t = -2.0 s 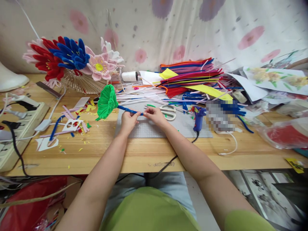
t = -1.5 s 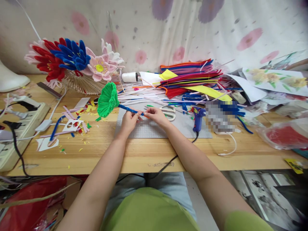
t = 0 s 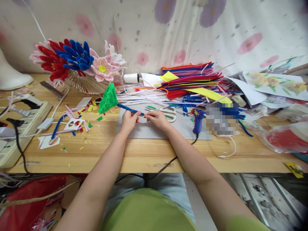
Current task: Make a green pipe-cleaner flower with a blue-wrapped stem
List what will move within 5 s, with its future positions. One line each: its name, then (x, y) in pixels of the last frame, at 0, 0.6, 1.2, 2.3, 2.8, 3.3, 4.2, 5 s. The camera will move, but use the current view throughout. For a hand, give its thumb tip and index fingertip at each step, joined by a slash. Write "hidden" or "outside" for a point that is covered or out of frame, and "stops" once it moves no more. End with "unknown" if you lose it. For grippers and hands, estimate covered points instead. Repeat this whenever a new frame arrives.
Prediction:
green pipe-cleaner flower with blue stem: (116, 104) (116, 107) (116, 105) (118, 106) (113, 100) (114, 99) (114, 96) (110, 95)
blue pipe cleaner: hidden hidden hidden hidden hidden (158, 100) (148, 114) (148, 114)
left hand: (142, 111)/(137, 113) (142, 112)/(137, 111) (144, 115)/(136, 111) (138, 109)/(138, 106) (130, 104)/(132, 108) (130, 103)/(132, 107) (126, 103)/(128, 107) (123, 100)/(126, 106)
right hand: (144, 116)/(145, 120) (144, 115)/(146, 119) (143, 116)/(144, 118) (144, 112)/(143, 116) (175, 102)/(171, 101) (154, 100)/(151, 99) (178, 101)/(181, 96) unknown

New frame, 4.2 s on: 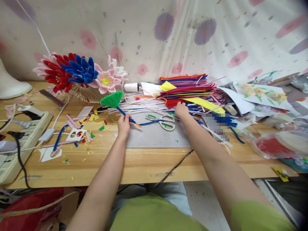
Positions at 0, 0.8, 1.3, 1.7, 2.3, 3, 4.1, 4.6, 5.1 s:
green pipe-cleaner flower with blue stem: (116, 106) (110, 105) (110, 105) (115, 104) (124, 106) (124, 106) (132, 106) (152, 110) (152, 110)
blue pipe cleaner: (150, 123) (150, 123) (150, 123) (149, 123) (145, 122) (146, 123) (136, 124) (136, 122) (138, 125)
blue hot glue gun: (196, 128) (196, 128) (196, 128) (196, 128) (196, 128) (196, 128) (196, 128) (196, 128) (175, 121)
left hand: (128, 112)/(130, 117) (125, 111)/(128, 115) (125, 111)/(128, 115) (128, 111)/(130, 116) (133, 114)/(134, 119) (132, 114)/(132, 120) (134, 116)/(137, 118) (138, 121)/(140, 118) (141, 124)/(141, 124)

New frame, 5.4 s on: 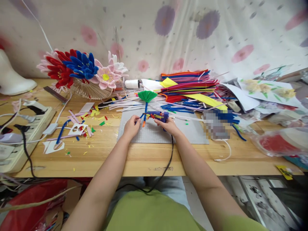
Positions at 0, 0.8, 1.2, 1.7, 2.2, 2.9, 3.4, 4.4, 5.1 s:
green pipe-cleaner flower with blue stem: (147, 103) (147, 103) (147, 103) (147, 103) (147, 103) (147, 103) (147, 103) (142, 98) (135, 101)
blue pipe cleaner: (138, 120) (138, 120) (138, 120) (139, 120) (133, 121) (134, 119) (149, 122) (160, 120) (152, 122)
blue hot glue gun: (162, 117) (162, 118) (162, 118) (164, 117) (201, 118) (196, 123) stops
left hand: (140, 120)/(140, 120) (140, 119)/(140, 120) (140, 119)/(140, 120) (140, 119)/(140, 120) (133, 112)/(132, 113) (133, 112)/(130, 114) (146, 118)/(143, 118) (144, 114)/(140, 111) (142, 116)/(138, 114)
right hand: (154, 120)/(154, 118) (155, 122)/(154, 119) (155, 121)/(154, 119) (156, 120)/(155, 117) (190, 119)/(192, 120) (187, 131)/(196, 131) (146, 118)/(146, 123) (157, 116)/(155, 119) (150, 122)/(148, 123)

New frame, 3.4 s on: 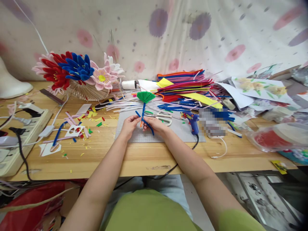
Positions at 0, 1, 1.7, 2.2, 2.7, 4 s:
green pipe-cleaner flower with blue stem: (145, 103) (137, 97) (130, 100) stops
blue pipe cleaner: (145, 122) (157, 120) (149, 121) stops
left hand: (142, 118)/(140, 118) (140, 114)/(137, 112) (139, 116)/(135, 114) stops
right hand: (142, 117)/(142, 122) (154, 115)/(152, 118) (147, 122)/(145, 122) (144, 123)/(145, 124) (141, 123)/(144, 123) (140, 121)/(146, 127)

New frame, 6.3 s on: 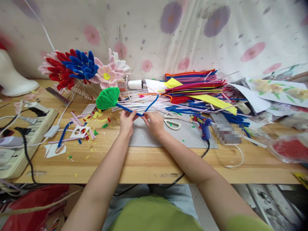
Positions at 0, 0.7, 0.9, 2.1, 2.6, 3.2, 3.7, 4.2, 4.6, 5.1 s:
green pipe-cleaner flower with blue stem: (116, 104) (118, 104) (118, 105) (116, 110) (109, 110) (115, 111) (118, 110) (118, 113) (114, 112) (111, 112)
blue pipe cleaner: (151, 105) (141, 108) (141, 108) (147, 116) (143, 113) (153, 130) (159, 105) (152, 108) (155, 106) (150, 108)
left hand: (137, 110)/(131, 111) (139, 111)/(133, 112) (139, 111)/(133, 112) (146, 114)/(143, 113) (141, 106)/(139, 106) (148, 111)/(144, 110) (150, 116)/(144, 115) (147, 115)/(143, 114) (147, 117)/(142, 115) (144, 118)/(139, 117)
right hand: (142, 117)/(142, 115) (143, 117)/(141, 117) (143, 118)/(141, 117) (146, 116)/(145, 116) (151, 115)/(146, 111) (148, 119)/(144, 119) (149, 111)/(150, 112) (150, 109)/(152, 114) (158, 107)/(159, 109) (160, 103)/(163, 103)

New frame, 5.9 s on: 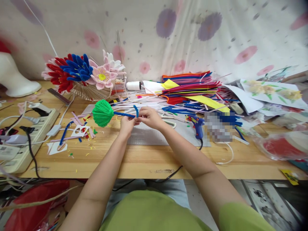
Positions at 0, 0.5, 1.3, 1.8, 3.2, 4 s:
green pipe-cleaner flower with blue stem: (112, 113) (117, 112) (115, 114) (104, 118) (103, 113) (102, 108)
blue pipe cleaner: (137, 110) (146, 112) (144, 113) (135, 117) (136, 120) (141, 111)
left hand: (142, 116)/(137, 117) (142, 118)/(138, 117) (138, 113)/(134, 114) (134, 111)/(130, 112) stops
right hand: (137, 116)/(139, 120) (142, 115)/(146, 118) (144, 114)/(143, 114) (136, 123)/(136, 125) (137, 126)/(136, 128) (144, 109)/(144, 113)

